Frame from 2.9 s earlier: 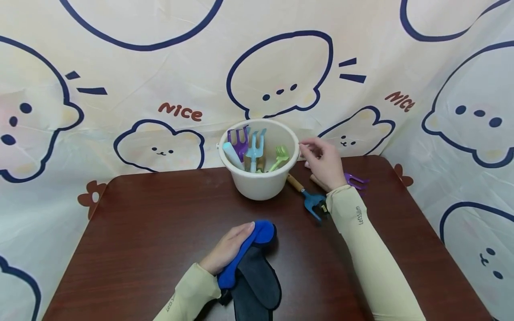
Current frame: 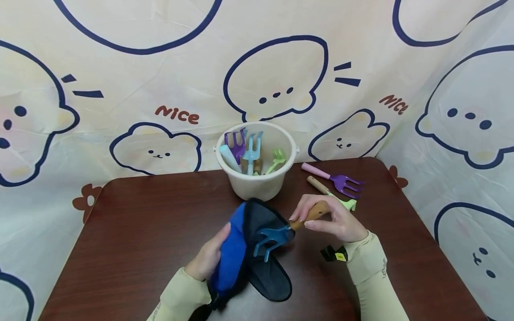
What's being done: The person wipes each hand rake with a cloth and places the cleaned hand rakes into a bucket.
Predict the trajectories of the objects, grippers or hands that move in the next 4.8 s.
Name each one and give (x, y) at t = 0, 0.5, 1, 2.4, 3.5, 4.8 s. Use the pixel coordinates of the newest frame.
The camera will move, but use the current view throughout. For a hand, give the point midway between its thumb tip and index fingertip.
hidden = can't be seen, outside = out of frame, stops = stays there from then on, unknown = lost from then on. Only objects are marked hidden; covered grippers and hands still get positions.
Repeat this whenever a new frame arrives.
blue and gray cloth: (245, 251) (254, 263) (260, 267) (256, 267) (261, 266) (274, 260)
blue rake with wooden handle: (288, 229) (286, 233) (281, 242) (290, 234) (306, 228) (294, 234)
left hand: (231, 224) (252, 231) (254, 254) (254, 242) (253, 237) (275, 237)
right hand: (298, 221) (295, 225) (282, 242) (291, 222) (315, 212) (292, 224)

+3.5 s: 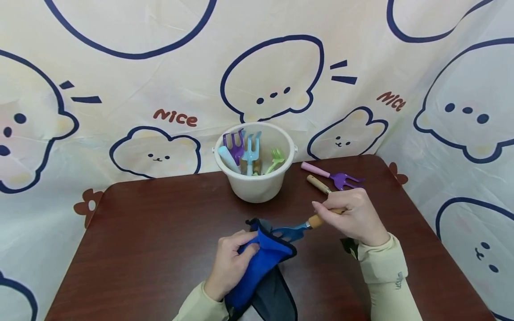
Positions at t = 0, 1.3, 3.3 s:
blue and gray cloth: (261, 266) (275, 260) hidden
blue rake with wooden handle: (305, 226) (294, 233) (254, 204)
left hand: (253, 237) (275, 237) unknown
right hand: (314, 211) (292, 223) (271, 201)

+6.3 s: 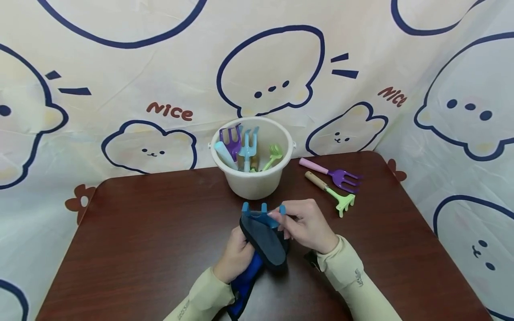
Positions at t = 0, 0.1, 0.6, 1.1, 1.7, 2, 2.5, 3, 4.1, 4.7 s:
blue rake with wooden handle: (264, 221) (265, 222) (271, 220) (326, 183) (302, 168) (280, 140) (259, 147) (255, 147) (260, 159) (260, 159)
left hand: (259, 229) (260, 233) (269, 237) (268, 235) (263, 232) (265, 234) (265, 235) (264, 235) stops
right hand: (266, 218) (266, 217) (282, 201) (343, 172) (320, 153) (293, 123) (260, 139) (260, 137) (271, 127) (308, 178)

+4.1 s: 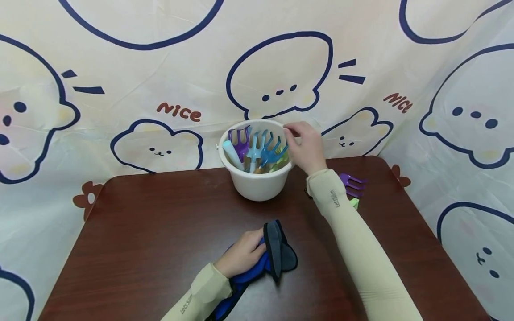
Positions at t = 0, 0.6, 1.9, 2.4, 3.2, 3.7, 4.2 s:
blue and gray cloth: (270, 258) (270, 257) (261, 250) (252, 237) (257, 253) (256, 261) (258, 259)
green rake with wooden handle: (353, 202) (353, 202) (343, 183) (344, 187) (281, 235) (278, 235) (286, 233)
left hand: (270, 240) (271, 240) (258, 223) (231, 214) (262, 222) (259, 238) (259, 237)
right hand: (279, 129) (312, 181) (338, 176) (341, 176) (265, 228) (256, 236) (265, 237)

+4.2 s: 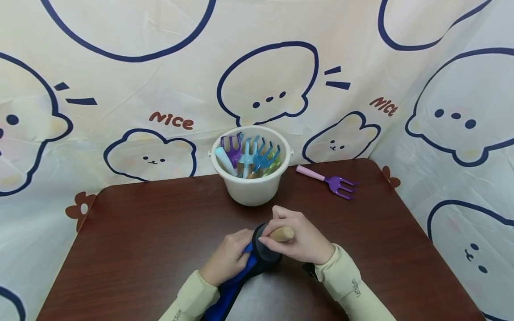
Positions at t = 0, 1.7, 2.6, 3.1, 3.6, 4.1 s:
blue and gray cloth: (252, 262) (255, 252) stops
green rake with wooden handle: (277, 235) (275, 225) (312, 200) (278, 210) (261, 220) (272, 224)
left hand: (252, 241) (251, 217) (249, 224) unknown
right hand: (257, 240) (267, 224) (305, 196) (279, 207) (260, 220) (267, 229)

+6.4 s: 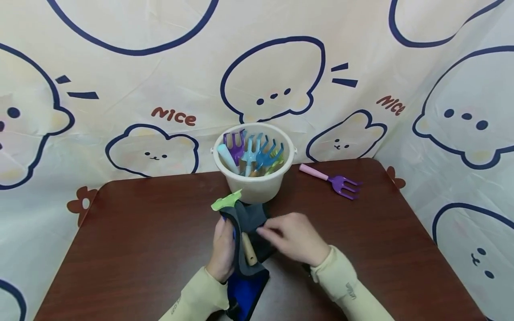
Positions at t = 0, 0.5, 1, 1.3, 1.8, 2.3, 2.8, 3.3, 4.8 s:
blue and gray cloth: (250, 266) (261, 264) (266, 267) (266, 269) (265, 272) (262, 274) (261, 274) (260, 276) (260, 279)
green rake with wooden handle: (243, 234) (263, 225) (274, 225) (275, 227) (279, 225) (306, 203) (302, 199) (296, 159) (263, 159)
left hand: (235, 208) (265, 229) (269, 239) (269, 242) (273, 239) (269, 236) (269, 236) (269, 245) (270, 248)
right hand: (257, 231) (260, 218) (269, 215) (274, 211) (284, 203) (320, 183) (324, 181) (322, 150) (265, 138)

